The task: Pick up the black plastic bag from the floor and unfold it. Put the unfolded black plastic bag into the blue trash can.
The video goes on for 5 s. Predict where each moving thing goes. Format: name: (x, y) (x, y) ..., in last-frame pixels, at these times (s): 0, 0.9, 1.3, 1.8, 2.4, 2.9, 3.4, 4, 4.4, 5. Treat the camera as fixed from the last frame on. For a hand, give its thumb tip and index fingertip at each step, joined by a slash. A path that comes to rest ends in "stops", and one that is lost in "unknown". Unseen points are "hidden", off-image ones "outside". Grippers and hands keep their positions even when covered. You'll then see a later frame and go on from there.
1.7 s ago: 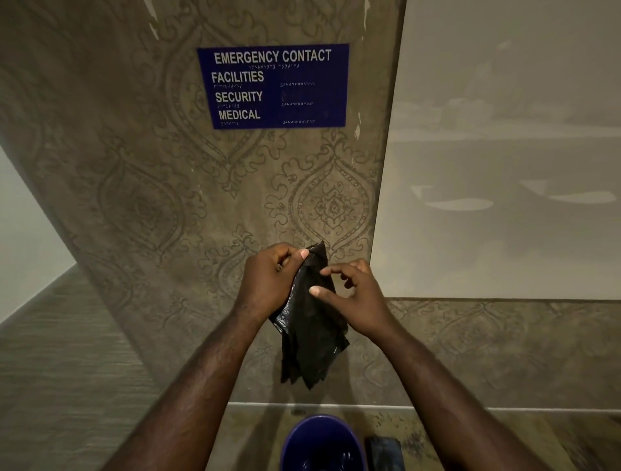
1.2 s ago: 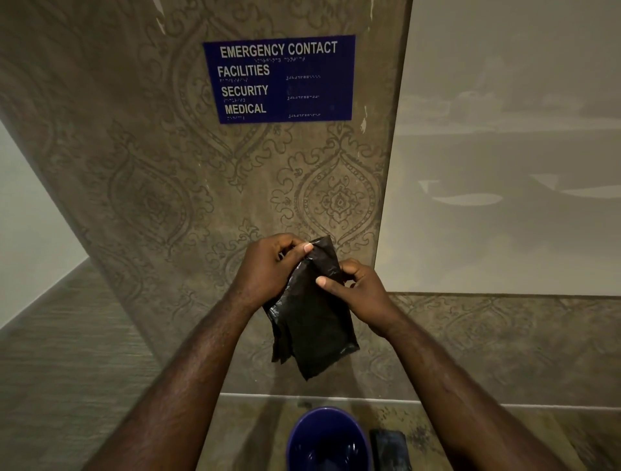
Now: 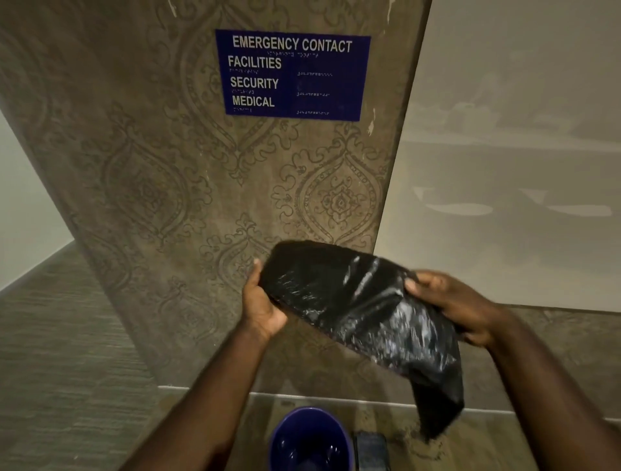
black plastic bag: (369, 311) (327, 344) (333, 351) (337, 301) (344, 331) (332, 331) (333, 313) (303, 338) (322, 338) (326, 354)
left hand: (262, 258)/(295, 258) (312, 245)/(344, 247) (322, 255)/(353, 256) (293, 258)/(313, 262) (269, 280)/(277, 284) (257, 260)/(259, 257) (234, 256)/(237, 254) (278, 260)/(286, 258) (300, 275)/(257, 256) (249, 296)/(256, 293)
right hand: (405, 284)/(387, 288) (328, 265)/(338, 245) (332, 264)/(333, 257) (382, 264)/(378, 272) (412, 279)/(405, 280) (442, 300)/(436, 301) (456, 322)/(449, 328) (326, 295)/(326, 242) (343, 270)/(335, 264) (395, 297)/(389, 292)

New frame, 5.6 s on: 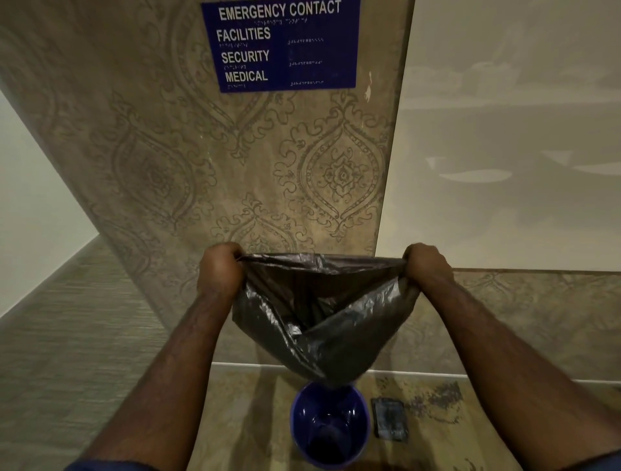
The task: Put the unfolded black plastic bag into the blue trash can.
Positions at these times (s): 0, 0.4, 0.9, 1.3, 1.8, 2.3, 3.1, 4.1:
black plastic bag: (325, 313) (335, 276) (322, 333) (330, 344) (343, 358) (329, 357) (328, 360) (315, 332)
left hand: (240, 264)/(249, 261) (243, 295)/(254, 277) (241, 297)/(248, 286) (316, 333)/(299, 273) (310, 296)/(319, 291) (274, 299)/(280, 290) (245, 326)/(258, 328) (254, 307)/(234, 264)
right hand: (410, 264)/(407, 262) (407, 290)/(399, 264) (417, 302)/(407, 290) (390, 291)/(373, 274) (430, 319)/(431, 307) (427, 346)/(436, 342) (426, 338)/(424, 337) (372, 329)/(368, 290)

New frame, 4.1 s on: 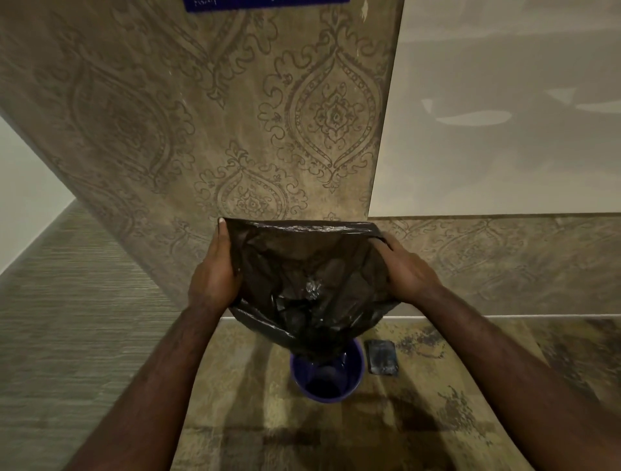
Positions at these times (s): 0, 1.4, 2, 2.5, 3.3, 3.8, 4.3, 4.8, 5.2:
black plastic bag: (312, 284) (328, 317) (342, 342) (336, 357) (326, 350) (329, 356) (327, 361) (329, 351) (325, 353)
left hand: (247, 262)/(222, 218) (267, 315)/(263, 273) (304, 332)/(299, 299) (318, 355)/(319, 323) (300, 335)/(298, 311) (304, 351)/(301, 325) (302, 356)/(301, 340) (295, 337)/(297, 331) (284, 340)/(289, 340)
right hand: (370, 278)/(366, 239) (384, 313)/(384, 288) (384, 345)/(395, 322) (356, 378)/(342, 347) (352, 354)/(355, 337) (355, 362)/(362, 340) (354, 356)/(352, 345) (356, 332)/(354, 327) (356, 338)/(355, 346)

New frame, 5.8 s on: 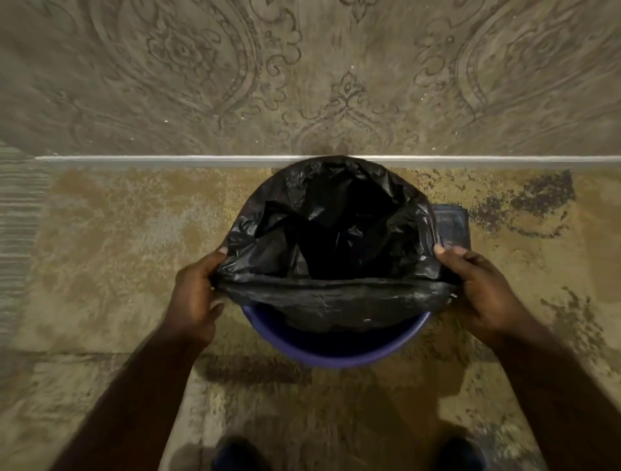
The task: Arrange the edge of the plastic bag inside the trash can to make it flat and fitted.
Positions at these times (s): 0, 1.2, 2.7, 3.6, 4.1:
black plastic bag: (336, 248) (335, 261) stops
left hand: (227, 252)/(241, 255) (262, 300)/(237, 321) (225, 294)/(227, 287) (249, 259)/(262, 250) (271, 185)/(271, 190)
right hand: (433, 251)/(431, 253) (419, 354)/(439, 341) (429, 329)/(414, 345) (424, 296)/(402, 282) (420, 294)/(398, 281)

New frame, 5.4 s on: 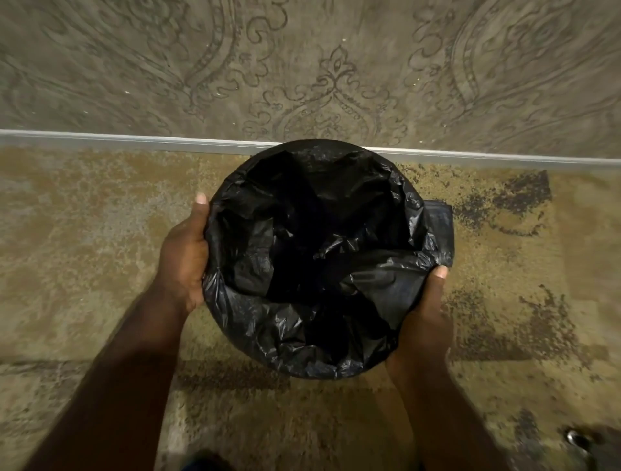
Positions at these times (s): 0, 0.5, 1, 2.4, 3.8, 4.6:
left hand: (207, 195)/(237, 209) (263, 217)/(211, 181) (299, 243)/(315, 219) (285, 258)/(285, 265) (324, 305)/(319, 282) unknown

